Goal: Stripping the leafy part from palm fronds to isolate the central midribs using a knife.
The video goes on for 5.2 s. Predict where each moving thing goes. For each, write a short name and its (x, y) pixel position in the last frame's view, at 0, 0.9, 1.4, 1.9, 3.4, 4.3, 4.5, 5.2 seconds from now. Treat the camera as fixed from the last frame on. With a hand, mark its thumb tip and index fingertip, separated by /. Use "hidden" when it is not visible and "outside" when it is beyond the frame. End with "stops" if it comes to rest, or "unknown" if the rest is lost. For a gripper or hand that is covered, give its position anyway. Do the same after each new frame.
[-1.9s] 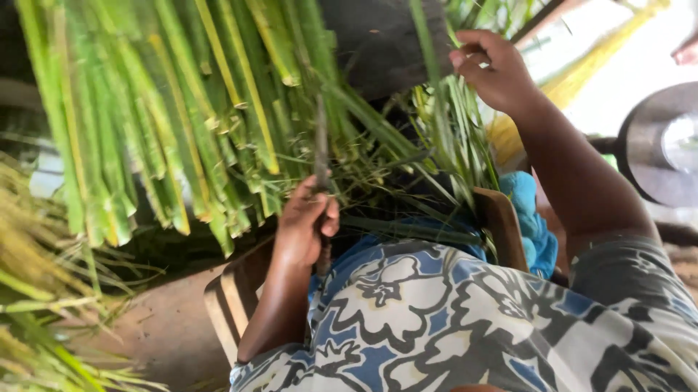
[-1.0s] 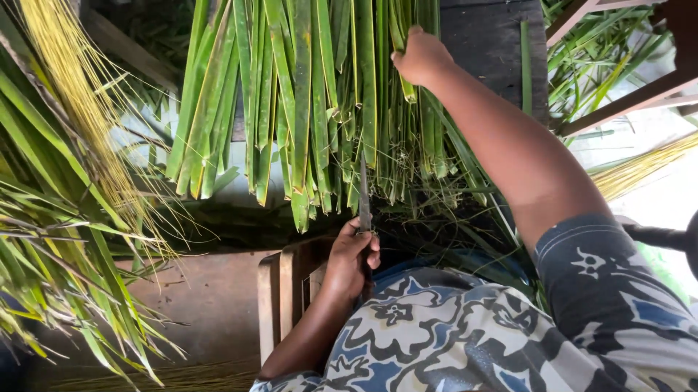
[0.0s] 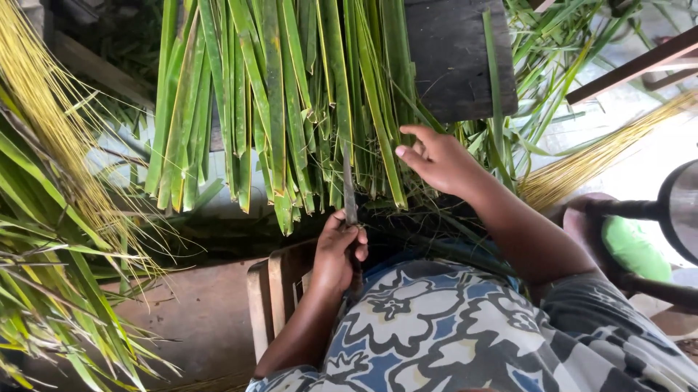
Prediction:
knife: (350, 207) (348, 188) (337, 188) (334, 187) (336, 193) (382, 188) (374, 182) (441, 154)
palm leaflet with midrib: (374, 103) (374, 103) (374, 103) (374, 103) (406, 99) (445, 107) (465, 87) (374, 74)
left hand: (353, 228)/(349, 212) (354, 205)/(348, 187) (343, 205)/(342, 194) (340, 203)/(336, 191) (342, 208)/(336, 197) (380, 207)/(379, 190) (375, 201)/(373, 183) (432, 168)/(433, 146)
right hand: (405, 152)/(405, 133) (408, 124)/(410, 118) (409, 133)/(423, 113) (370, 158)/(378, 144) (431, 160)/(413, 134) (467, 206)/(470, 185) (511, 172)/(510, 151) (462, 177)/(465, 155)

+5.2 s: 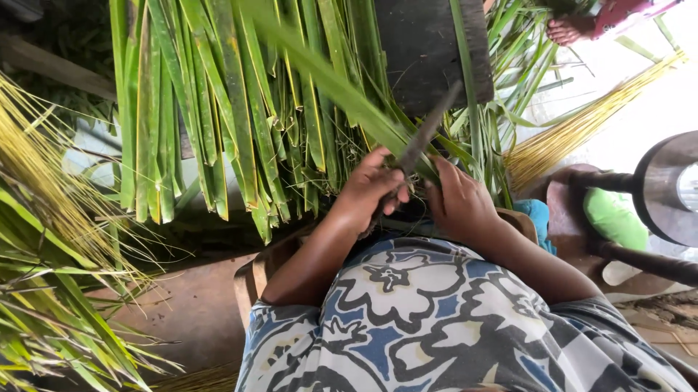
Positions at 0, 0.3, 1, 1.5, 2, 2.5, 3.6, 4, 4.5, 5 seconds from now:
knife: (408, 160) (414, 164) (436, 186) (438, 195) (441, 187) (430, 150) (443, 161) (391, 166) (435, 169) (388, 170)
palm leaflet with midrib: (333, 82) (336, 79) (356, 116) (356, 132) (403, 136) (408, 147) (414, 150) (393, 152) (407, 152) (396, 157)
left hand: (399, 177)/(400, 150) (407, 178)/(412, 152) (422, 201)/(428, 166) (415, 216)/(428, 183) (417, 203)/(420, 177) (401, 190)/(405, 161) (412, 203)/(418, 169) (389, 187)/(393, 151) (403, 208)/(411, 172) (387, 188)/(387, 158)
right hand: (430, 183)/(432, 159) (433, 176)/(434, 163) (440, 181)/(440, 163) (444, 190)/(439, 198) (445, 195)/(436, 201) (452, 228)/(445, 221) (438, 229)/(434, 209) (446, 236)/(446, 242) (435, 210)/(427, 210) (452, 229)/(455, 230)

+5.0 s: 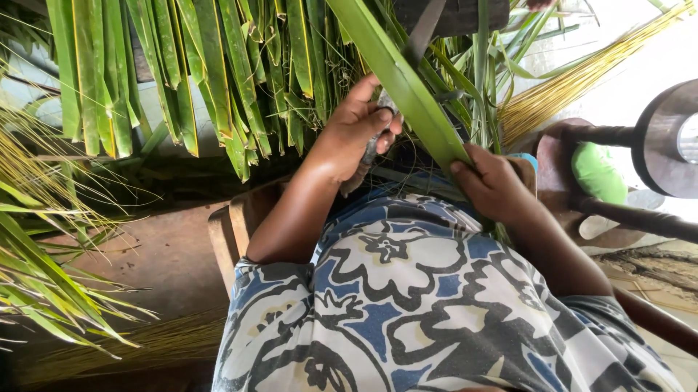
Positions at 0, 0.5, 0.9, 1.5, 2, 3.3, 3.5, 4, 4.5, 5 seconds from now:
knife: (390, 93) (442, 135) (448, 110) (413, 116) (437, 94) (343, 121) (351, 119) (356, 114) (398, 99) (436, 93)
palm leaflet with midrib: (398, 82) (423, 71) (407, 69) (382, 71) (390, 50) (294, 93) (297, 87) (306, 94) (365, 76) (410, 78)
narrow green leaf strip: (483, 24) (483, 24) (483, 24) (483, 24) (483, 24) (483, 24) (483, 24) outside outside outside
left hand: (389, 113)/(390, 78) (431, 151)/(443, 115) (422, 146)/(434, 110) (403, 138)/(409, 103) (413, 137)/(422, 99) (340, 147)/(342, 110) (344, 148)/(347, 111) (344, 151)/(350, 115) (385, 134)/(393, 99) (407, 130)/(416, 98)
right hand: (455, 166)/(457, 168) (461, 158)/(462, 134) (461, 157)/(457, 156) (457, 168)/(459, 172) (444, 150)/(440, 139) (462, 44)/(456, 36) (468, 25)/outside (448, 43)/(456, 29) (427, 122)/(405, 109) (441, 138)/(440, 142)

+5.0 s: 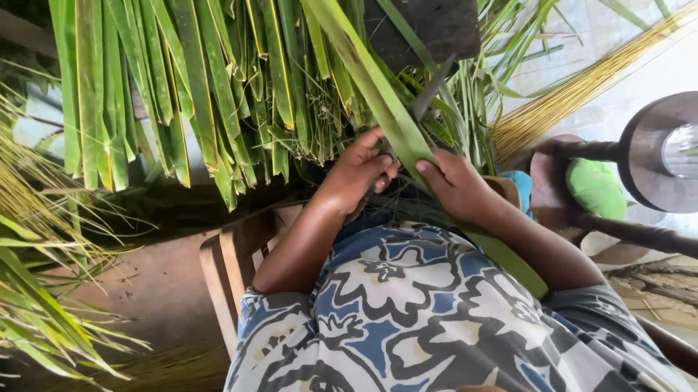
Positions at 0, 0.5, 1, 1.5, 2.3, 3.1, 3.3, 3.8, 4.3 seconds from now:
knife: (412, 122) (418, 106) (384, 78) (347, 57) (303, 81) (352, 103) (386, 112) (412, 122) (384, 104)
palm leaflet with midrib: (387, 109) (399, 95) (397, 83) (397, 90) (586, 64) (627, 40) (482, 38) (388, 72) (386, 86)
left hand: (386, 158)/(394, 127) (393, 143)/(400, 109) (375, 106)/(376, 70) (346, 73)/(345, 34) (304, 97)/(294, 56) (347, 121)/(350, 80) (375, 138)/(382, 90) (396, 146)/(408, 97) (378, 133)/(376, 83)
right hand: (421, 164)/(421, 168) (413, 157)/(413, 144) (440, 166)/(434, 170) (464, 182)/(468, 193) (576, 89)/(565, 86) (611, 72)/(604, 71) (503, 95)/(495, 96) (431, 108)/(419, 106) (412, 126)/(410, 121)

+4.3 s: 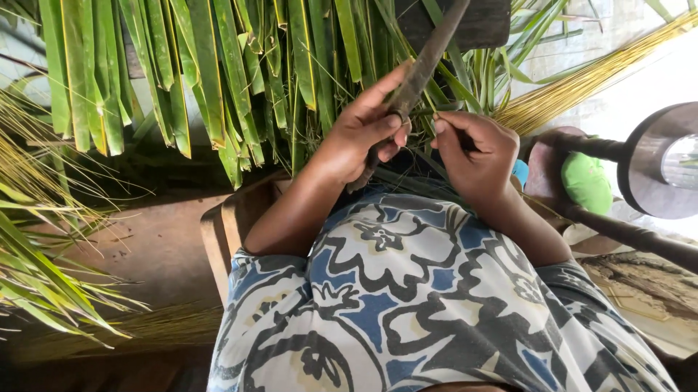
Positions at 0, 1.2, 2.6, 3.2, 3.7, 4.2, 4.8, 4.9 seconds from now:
knife: (408, 93) (388, 84) (435, 115) (437, 111) (413, 99) (383, 78) (309, 57) (374, 86)
palm leaflet with midrib: (414, 74) (407, 88) (412, 71) (410, 68) (403, 63) (414, 90) (434, 61) (432, 61)
left hand: (398, 123)/(403, 69) (380, 114)/(378, 59) (411, 146)/(429, 92) (412, 143)/(432, 89) (398, 129)/(404, 76) (374, 109)/(377, 54) (326, 81)/(307, 26) (371, 118)/(373, 61)
right hand: (438, 122)/(436, 116) (451, 147)/(447, 139) (449, 103)/(439, 97) (457, 106)/(447, 99) (448, 124)/(450, 114) (460, 138)/(462, 132) (485, 119)/(483, 117) (468, 114)/(468, 107)

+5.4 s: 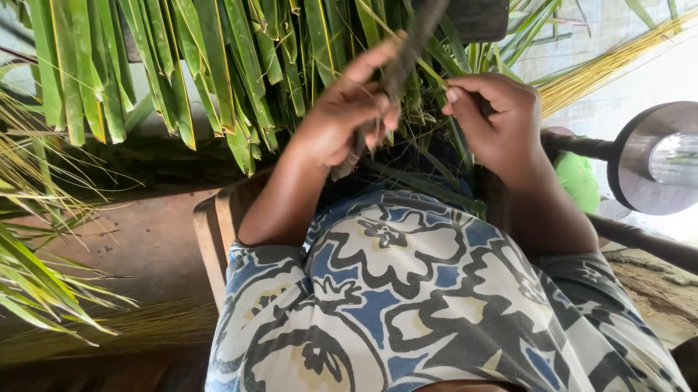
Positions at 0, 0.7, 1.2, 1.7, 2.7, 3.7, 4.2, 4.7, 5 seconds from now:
knife: (397, 74) (418, 98) (363, 63) (419, 107) (392, 81) (389, 78) (417, 112) (416, 102) (413, 96)
palm leaflet with midrib: (393, 37) (389, 50) (393, 72) (405, 59) (394, 71) (378, 53) (389, 64) (394, 60) (396, 62)
left hand: (385, 105)/(395, 46) (393, 129)/(408, 74) (358, 95)/(352, 31) (391, 136)/(406, 77) (377, 112)/(384, 60) (378, 109)/(388, 53) (390, 140)/(409, 91) (390, 133)/(407, 83) (393, 126)/(406, 75)
right hand: (450, 90)/(444, 88) (435, 91)/(419, 89) (428, 120)/(417, 123) (429, 99)/(420, 103) (421, 124)/(416, 115) (430, 113)/(424, 103) (425, 104)/(414, 108) (416, 104)/(402, 100) (419, 113)/(408, 114)

